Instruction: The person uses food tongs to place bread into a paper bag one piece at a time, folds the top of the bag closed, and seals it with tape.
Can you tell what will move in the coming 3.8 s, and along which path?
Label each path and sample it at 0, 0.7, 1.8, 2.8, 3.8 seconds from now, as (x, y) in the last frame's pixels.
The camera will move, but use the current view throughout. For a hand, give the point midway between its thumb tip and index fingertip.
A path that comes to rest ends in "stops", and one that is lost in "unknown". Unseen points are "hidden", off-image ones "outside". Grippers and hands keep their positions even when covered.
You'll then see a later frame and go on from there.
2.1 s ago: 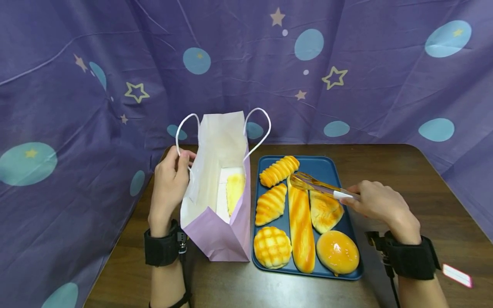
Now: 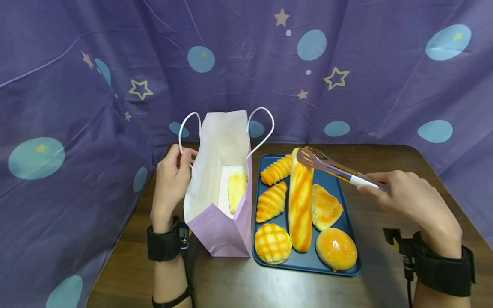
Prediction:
metal food tongs with white handles: (343, 172) (353, 159) (375, 130) (387, 96) (409, 48)
long baguette: (300, 201) (300, 179) (308, 139) (310, 111) (314, 66)
right hand: (367, 184) (382, 170) (401, 144) (422, 113) (444, 73)

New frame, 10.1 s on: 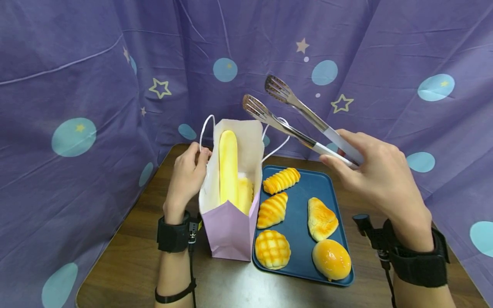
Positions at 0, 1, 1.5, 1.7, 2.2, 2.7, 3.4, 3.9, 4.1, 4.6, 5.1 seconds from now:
metal food tongs with white handles: (305, 127) (327, 133) (338, 138) (343, 140) (345, 145) (341, 150) (332, 156) (328, 161) (326, 165) (324, 171) (323, 176)
right hand: (332, 148) (351, 151) (363, 157) (369, 158) (371, 164) (364, 168) (353, 171) (349, 175) (347, 177) (343, 186) (342, 189)

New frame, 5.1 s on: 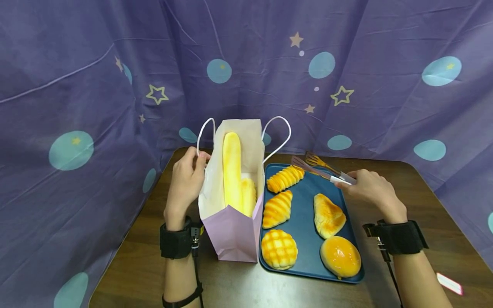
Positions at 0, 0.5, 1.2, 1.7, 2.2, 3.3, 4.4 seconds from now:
metal food tongs with white handles: (327, 171) (326, 173) (323, 177) (323, 179) (324, 182) (324, 184) (328, 181)
right hand: (347, 183) (345, 184) (341, 189) (339, 194) (338, 196) (336, 197) (339, 194)

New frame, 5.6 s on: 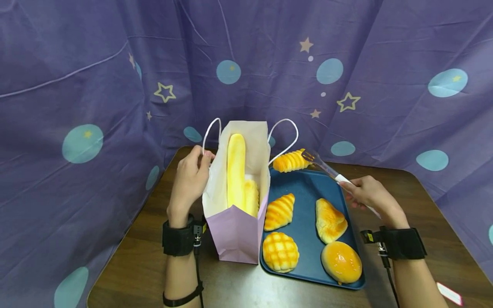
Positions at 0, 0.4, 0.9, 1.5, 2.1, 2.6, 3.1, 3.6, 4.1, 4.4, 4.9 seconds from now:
metal food tongs with white handles: (336, 175) (338, 170) (341, 165) (346, 161) (346, 155) (349, 148) (350, 142) (349, 134) (352, 128) (351, 127) (342, 130)
ridged spiral bread roll: (292, 161) (291, 154) (292, 147) (297, 137) (298, 128) (299, 117) (297, 108) (294, 99) (297, 91) (293, 90) (281, 100)
right hand: (347, 189) (349, 185) (352, 181) (357, 176) (358, 171) (359, 165) (360, 155) (360, 148) (364, 146) (364, 145) (360, 148)

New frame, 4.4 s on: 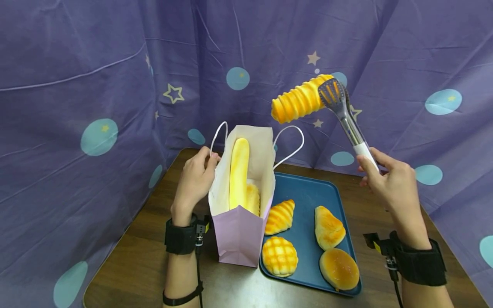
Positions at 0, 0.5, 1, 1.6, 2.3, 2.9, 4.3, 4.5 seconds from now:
metal food tongs with white handles: (355, 137) (346, 139) (336, 141) (326, 143) (320, 147) (319, 147) (340, 149) (344, 151)
ridged spiral bread roll: (302, 99) (289, 107) (280, 115) (272, 123) (266, 131) (266, 139) (250, 183) (250, 183)
right hand: (367, 155) (363, 157) (356, 160) (349, 162) (344, 165) (343, 166) (360, 170) (363, 172)

